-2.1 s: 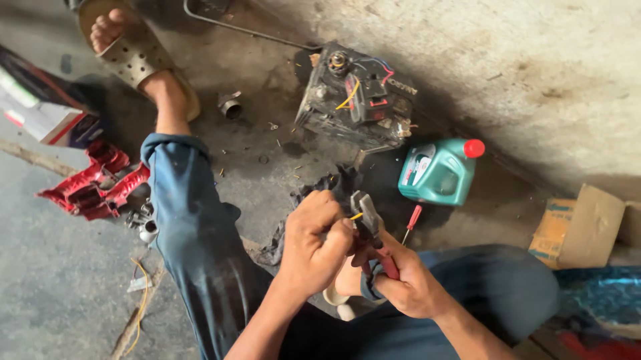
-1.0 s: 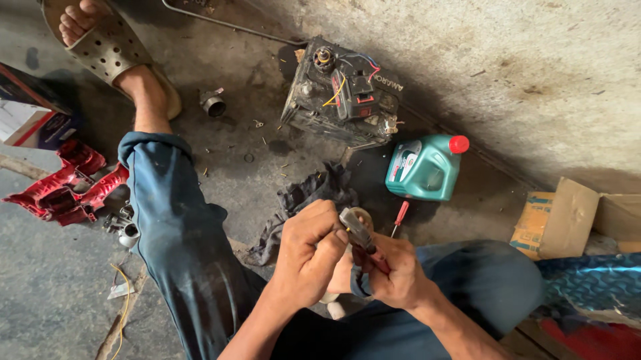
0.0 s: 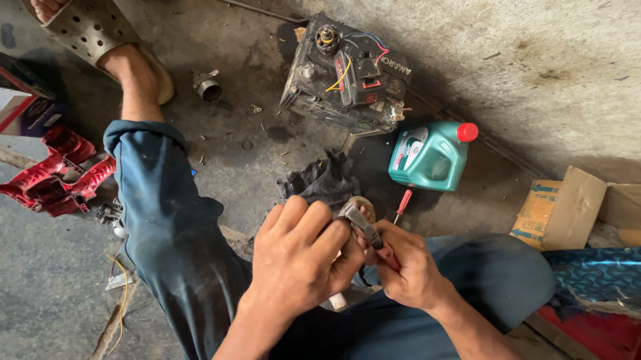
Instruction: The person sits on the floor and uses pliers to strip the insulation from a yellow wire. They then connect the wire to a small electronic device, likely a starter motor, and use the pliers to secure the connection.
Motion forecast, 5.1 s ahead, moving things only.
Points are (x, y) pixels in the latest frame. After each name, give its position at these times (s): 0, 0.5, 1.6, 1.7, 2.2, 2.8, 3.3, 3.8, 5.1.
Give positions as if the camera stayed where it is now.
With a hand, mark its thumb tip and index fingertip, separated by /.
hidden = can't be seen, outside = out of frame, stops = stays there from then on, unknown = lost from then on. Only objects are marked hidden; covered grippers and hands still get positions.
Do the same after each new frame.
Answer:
red-handled pliers: (373, 236) (364, 234) (473, 159) (515, 169) (324, 188) (303, 188) stops
short yellow wire: hidden hidden hidden (288, 204) (293, 179) (368, 176) hidden hidden hidden
left hand: (355, 244)/(335, 242) (346, 240)/(327, 242) (281, 210)/(283, 232) (278, 208)/(274, 228) (281, 191)/(295, 208) (375, 188)/(365, 194) (509, 136)/(527, 120) (362, 20)/(362, 3) (358, 39)/(364, 35)
right hand: (382, 253)/(369, 249) (379, 255)/(366, 247) (423, 193)/(424, 149) (452, 196)/(475, 150) (331, 227)/(326, 198) (389, 186)/(376, 174) (512, 129)/(493, 114) (411, 46)/(416, 35) (376, 44)/(385, 34)

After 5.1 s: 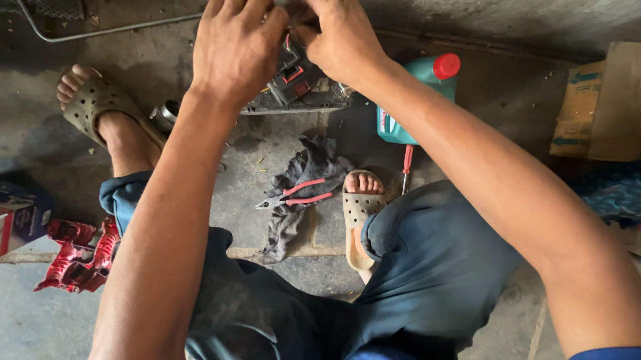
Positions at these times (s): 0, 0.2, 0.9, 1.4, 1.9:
left hand: (270, 35)/(274, 28) (271, 35)/(274, 26) (280, 29)/(274, 27) (288, 31)/(286, 26) (266, 37)/(269, 31)
right hand: (296, 28)/(299, 12) (295, 30)/(298, 18) (294, 36)/(294, 9) (293, 37)/outside (297, 32)/outside

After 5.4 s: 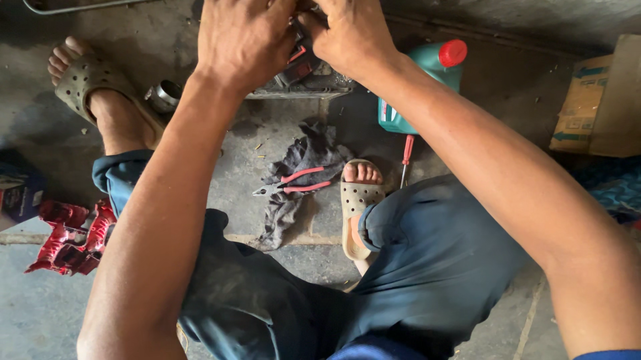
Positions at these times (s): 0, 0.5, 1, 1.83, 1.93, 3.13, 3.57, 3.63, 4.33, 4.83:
left hand: (286, 31)/(288, 6) (285, 37)/(284, 11) (271, 28)/(286, 13) (285, 34)/(292, 20) (293, 32)/(293, 21) (282, 30)/(288, 16) (285, 31)/(286, 19) (282, 30)/(284, 19) (281, 25)/(282, 13) (282, 31)/(285, 23)

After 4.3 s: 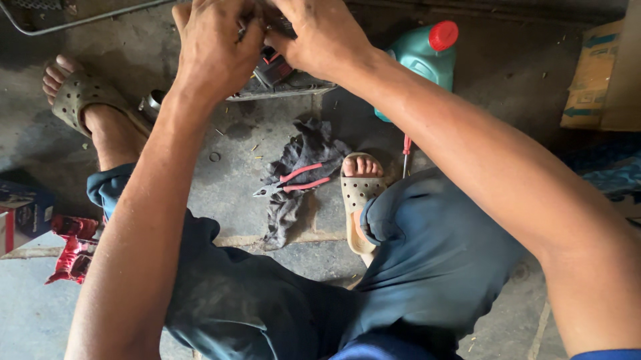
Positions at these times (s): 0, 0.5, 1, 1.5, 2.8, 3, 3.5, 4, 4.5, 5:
red-handled pliers: (289, 182) (289, 182) (289, 182) (289, 182) (289, 182) (289, 182) (289, 182) (285, 179) (288, 190) (350, 94)
short yellow wire: hidden hidden hidden (283, 12) (276, 19) (276, 18) (260, 12) stops
yellow wire lead: hidden hidden hidden (228, 66) (210, 38) (209, 37) (200, 26) (202, 40) (218, 8) outside
left hand: (255, 26)/(255, 13) (256, 33)/(259, 23) (260, 35)/(259, 21) (189, 21)/(193, 1) (181, 53)/(181, 45) (182, 51)/(179, 44) (196, 66)/(204, 51) (211, 83)/(216, 79) (213, 20)/(201, 2) (238, 8)/outside
right hand: (264, 37)/(261, 1) (276, 29)/(268, 8) (280, 22)/(290, 25) (310, 3)/outside (307, 30)/(305, 24) (309, 33)/(308, 24) (326, 65)/(331, 39) (311, 181)/(303, 171) (308, 194)/(308, 192) (404, 146)/(373, 126)

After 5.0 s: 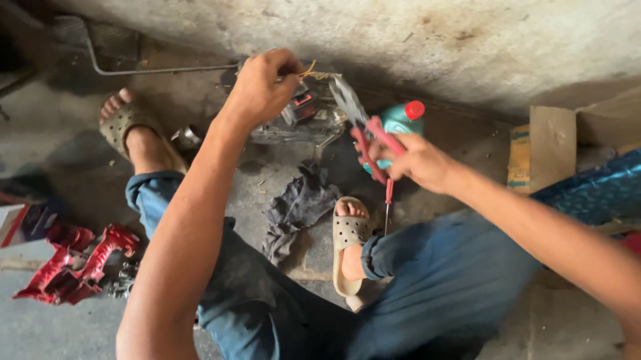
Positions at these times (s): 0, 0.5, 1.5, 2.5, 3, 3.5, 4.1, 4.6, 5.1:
red-handled pliers: (365, 128) (345, 104) (339, 99) (335, 98) (329, 90) (325, 90) (327, 88) (320, 87) (322, 97)
left hand: (292, 77)/(297, 68) (302, 85)/(301, 77) (307, 84)/(305, 78) (303, 80)/(301, 80) (296, 62)/(303, 69) (293, 67)/(298, 70) (294, 65)/(298, 69) (288, 61)/(292, 70) (297, 78)/(294, 85)
right hand: (395, 177)/(373, 162) (370, 158)/(350, 137) (358, 147)/(351, 132) (359, 143)/(337, 124) (351, 134)/(328, 106) (347, 133)/(327, 110) (348, 122)/(340, 117) (348, 126)/(331, 118) (341, 137)/(335, 134)

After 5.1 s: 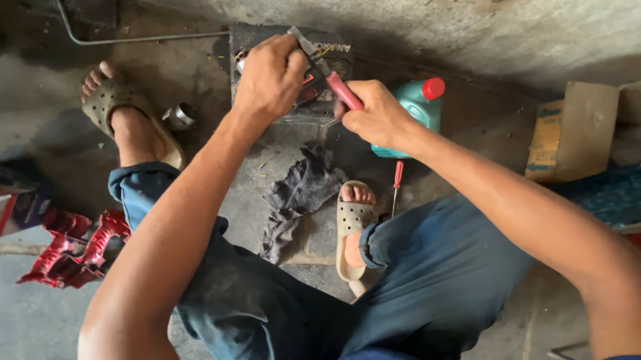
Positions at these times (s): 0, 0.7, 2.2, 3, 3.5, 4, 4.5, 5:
red-handled pliers: (327, 74) (386, 29) (322, 46) (366, 45) (354, 33) (335, 37) (344, 37) (348, 32)
yellow wire lead: hidden (303, 31) hidden hidden (316, 45) (315, 57) (320, 53) (314, 43)
left hand: (298, 48)/(295, 57) (284, 24)/(293, 51) (296, 2)/(294, 31) (321, 16)/(324, 39) (302, 45)/(300, 50) (304, 55)/(306, 52) (312, 52)/(314, 48) (306, 47)/(302, 45)
right hand: (349, 119)/(343, 114) (378, 75)/(363, 34) (326, 78)/(319, 67) (370, 97)/(357, 68) (334, 52)/(332, 42) (320, 60)/(330, 54) (335, 41)/(325, 46) (329, 47)/(332, 47)

